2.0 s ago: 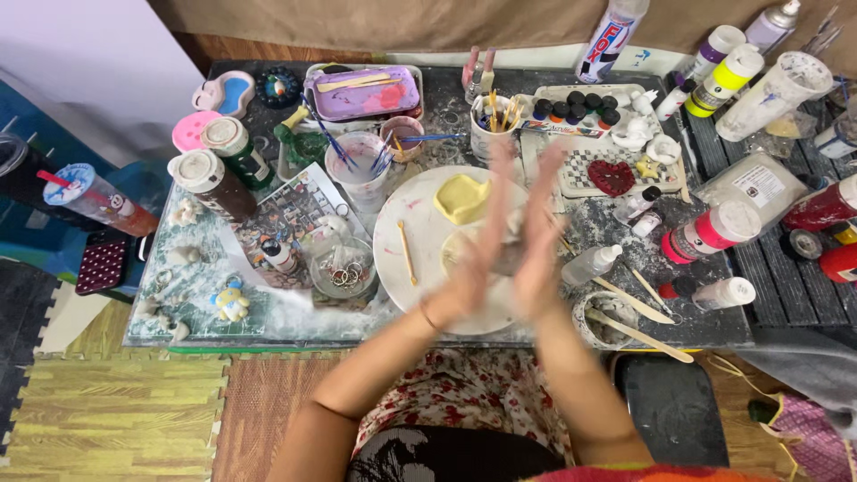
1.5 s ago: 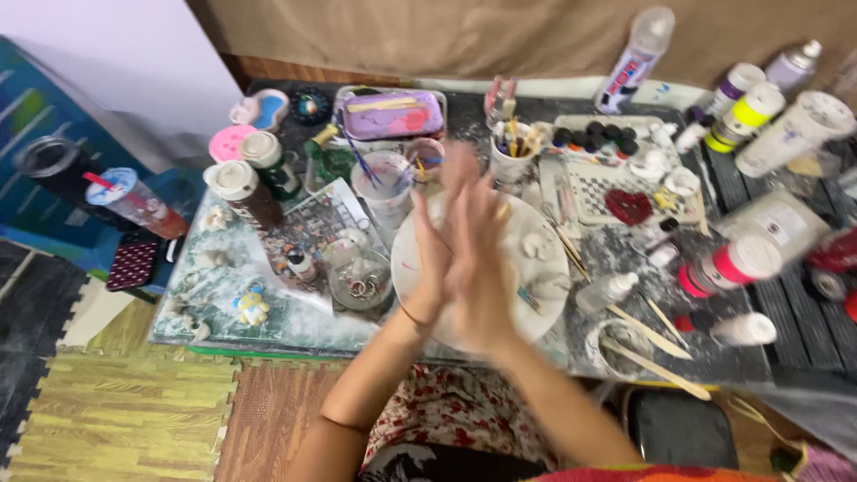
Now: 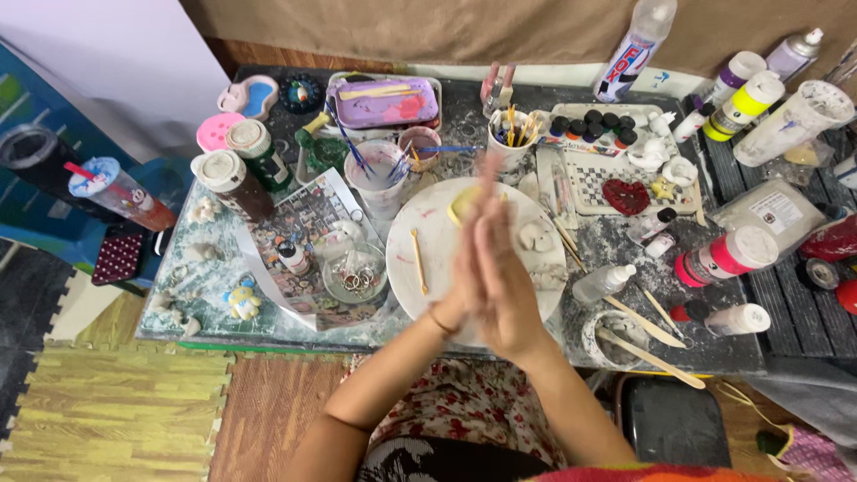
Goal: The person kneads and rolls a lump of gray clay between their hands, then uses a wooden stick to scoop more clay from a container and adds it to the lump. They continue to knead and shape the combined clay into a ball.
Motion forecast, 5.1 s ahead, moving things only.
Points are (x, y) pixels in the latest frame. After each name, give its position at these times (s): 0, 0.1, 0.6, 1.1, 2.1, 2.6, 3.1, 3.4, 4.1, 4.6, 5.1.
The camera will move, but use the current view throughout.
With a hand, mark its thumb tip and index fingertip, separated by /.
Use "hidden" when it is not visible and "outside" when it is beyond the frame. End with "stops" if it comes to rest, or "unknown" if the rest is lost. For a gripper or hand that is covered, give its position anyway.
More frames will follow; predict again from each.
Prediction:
gray clay ball: hidden hidden (518, 271) (495, 269) (491, 260) (488, 256) (479, 282) (490, 286) (489, 303) (497, 308) (487, 314)
left hand: (473, 225)/(474, 175) (467, 233)/(484, 189) (455, 252)/(504, 191) (467, 226)/(485, 151) (374, 249)/(412, 140) (438, 253)/(469, 169) (400, 257)/(449, 187) (427, 258)/(474, 197) (465, 263)/(501, 221) (451, 279)/(482, 222) (435, 275)/(475, 211)
right hand: (472, 284)/(478, 217) (475, 266)/(469, 201) (535, 240)/(533, 145) (526, 248)/(519, 162) (418, 275)/(422, 200) (476, 266)/(529, 169) (472, 295)/(499, 196) (486, 304)/(513, 214) (490, 314)/(522, 231) (498, 309)/(520, 225) (500, 303)/(496, 238)

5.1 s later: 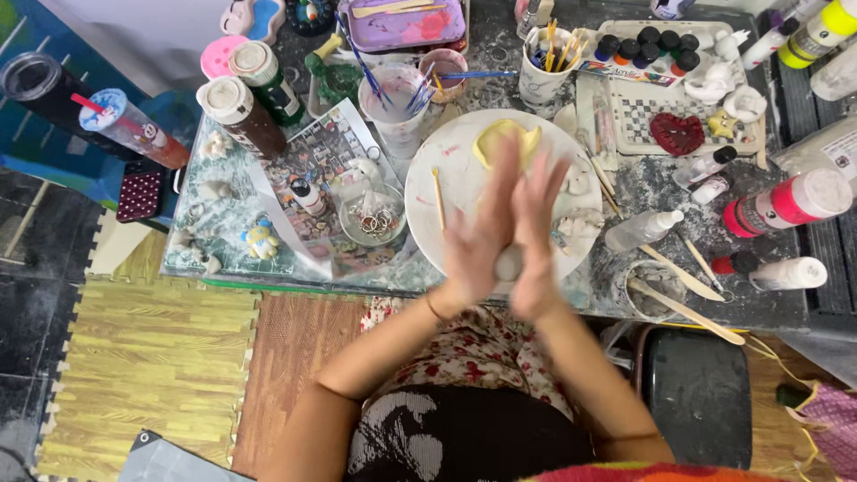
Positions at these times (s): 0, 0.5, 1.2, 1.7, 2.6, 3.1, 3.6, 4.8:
gray clay ball: (508, 264) (513, 268) (510, 253) (508, 242) (502, 237) (498, 246) (495, 254) (487, 246)
left hand: (449, 220)/(498, 145) (464, 221)/(503, 152) (481, 229)/(537, 175) (455, 233)/(505, 153) (445, 233)/(455, 130) (419, 190)/(453, 114) (468, 184)/(514, 145) (451, 184)/(480, 105)
right hand: (523, 252)/(521, 176) (510, 302)/(501, 222) (502, 305)/(535, 234) (519, 284)/(526, 182) (524, 288)/(535, 166) (466, 330)/(474, 223) (513, 307)/(549, 178) (503, 319)/(540, 203)

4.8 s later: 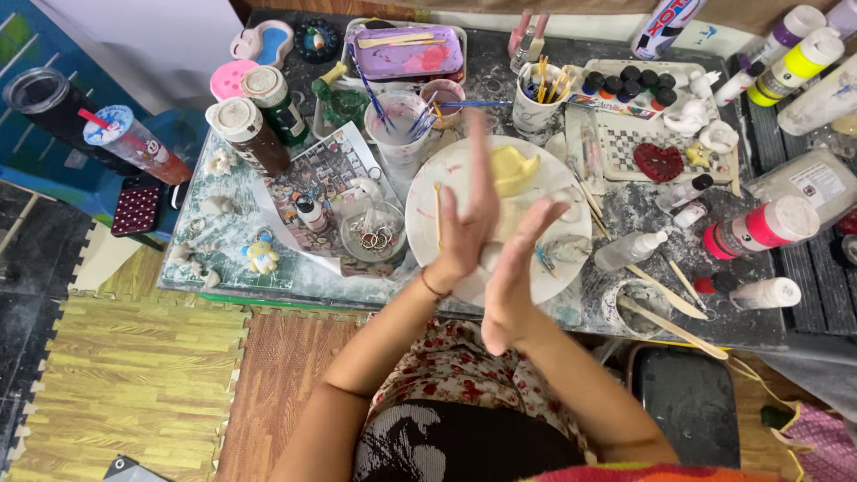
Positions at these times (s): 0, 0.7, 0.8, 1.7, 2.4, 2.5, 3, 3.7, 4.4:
gray clay ball: (489, 258) (504, 244) hidden hidden hidden (496, 278) (502, 258) (489, 252) (476, 265)
left hand: (458, 199)/(484, 132) (436, 201)/(479, 133) (458, 201)/(474, 128) (458, 216)/(483, 139) (440, 213)/(474, 148) (457, 211)/(492, 152) (441, 218)/(487, 153) (443, 211)/(480, 146) (434, 223)/(465, 149)
right hand: (503, 329)/(539, 220) (479, 275)/(523, 166) (461, 301)/(492, 196) (529, 265)/(564, 188) (485, 356)/(521, 238) (494, 358)/(523, 247) (490, 327)/(508, 213) (469, 340)/(492, 247) (479, 341)/(510, 235)

